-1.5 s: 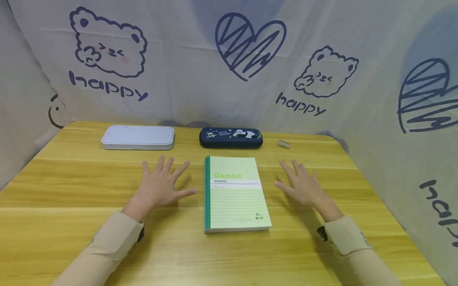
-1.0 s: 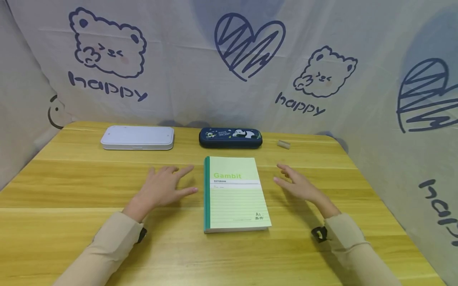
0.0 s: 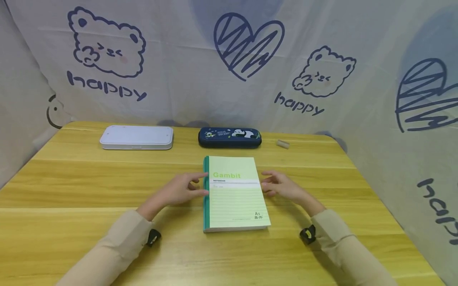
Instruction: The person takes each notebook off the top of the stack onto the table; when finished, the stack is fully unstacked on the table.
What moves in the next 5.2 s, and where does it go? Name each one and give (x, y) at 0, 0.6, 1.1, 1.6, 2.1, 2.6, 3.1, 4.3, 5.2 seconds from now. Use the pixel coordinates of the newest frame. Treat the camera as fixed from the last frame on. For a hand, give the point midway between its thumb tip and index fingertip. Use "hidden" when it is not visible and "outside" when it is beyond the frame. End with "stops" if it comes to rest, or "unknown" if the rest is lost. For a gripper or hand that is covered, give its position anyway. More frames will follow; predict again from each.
green Gambit notebook: (234, 191) (234, 191) (234, 191) (232, 190) (229, 190) (223, 188) (216, 184) (182, 174) (170, 183)
left hand: (208, 181) (215, 182) (216, 185) (214, 184) (211, 184) (205, 183) (199, 178) (166, 170) (155, 178)
right hand: (259, 177) (255, 176) (255, 176) (254, 176) (253, 177) (250, 179) stops

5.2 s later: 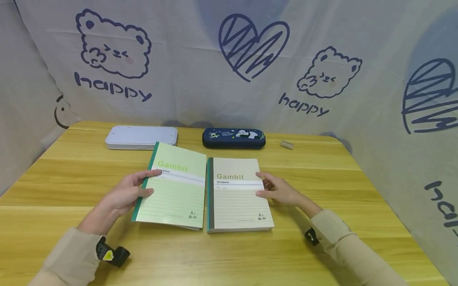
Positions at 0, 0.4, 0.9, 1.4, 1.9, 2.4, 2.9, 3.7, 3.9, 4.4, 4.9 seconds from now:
green Gambit notebook: (175, 184) (176, 187) (179, 190) (178, 193) stops
left hand: (160, 178) (163, 182) (166, 185) (164, 193) (157, 192) (159, 188) (173, 184) (200, 182) (206, 181) (216, 183) (219, 187)

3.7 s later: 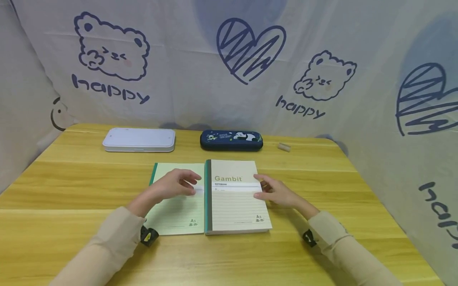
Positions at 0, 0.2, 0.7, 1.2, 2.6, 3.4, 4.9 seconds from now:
beige Gambit notebook: (236, 194) (236, 194) (236, 194) (236, 194) (232, 194) (219, 195) (201, 183)
left hand: (198, 183) (204, 183) (214, 185) (217, 189) (211, 188) (202, 189) (179, 173)

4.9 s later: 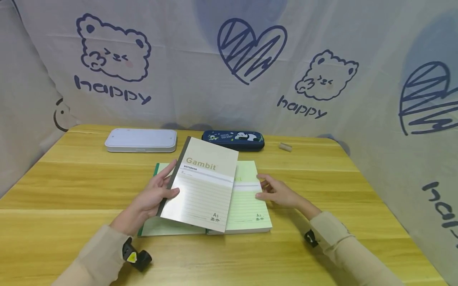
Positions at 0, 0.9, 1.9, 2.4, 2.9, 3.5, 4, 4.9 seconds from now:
beige Gambit notebook: (203, 183) (163, 179) (115, 184) (109, 189) (114, 192) (114, 195) stops
left hand: (180, 173) (143, 172) (96, 176) (91, 179) (96, 183) (101, 189) (95, 186) (127, 179)

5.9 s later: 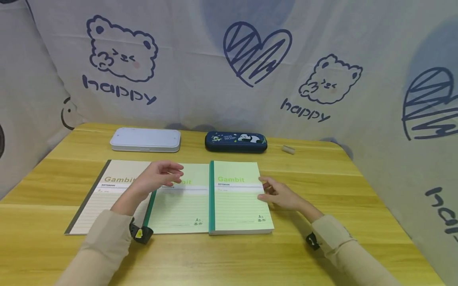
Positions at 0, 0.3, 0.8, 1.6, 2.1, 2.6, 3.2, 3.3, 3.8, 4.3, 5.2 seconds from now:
green Gambit notebook: (239, 195) (239, 195) (239, 195) (239, 195) (239, 195) (239, 195) (239, 195) (239, 195) (234, 194) (226, 192) (216, 177)
left hand: (182, 171) (198, 171) (210, 171) (217, 183) (218, 187) (220, 190) (220, 192) (219, 191) (215, 191) (207, 185) (194, 175)

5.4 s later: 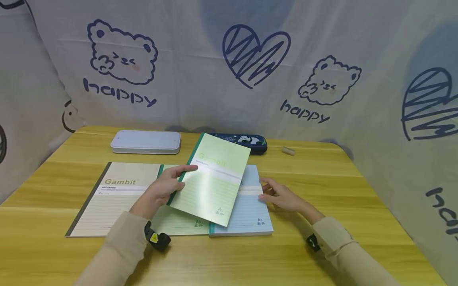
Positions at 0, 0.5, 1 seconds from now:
green Gambit notebook: (213, 178) (193, 176) (163, 173)
left hand: (191, 175) (172, 173) (144, 172)

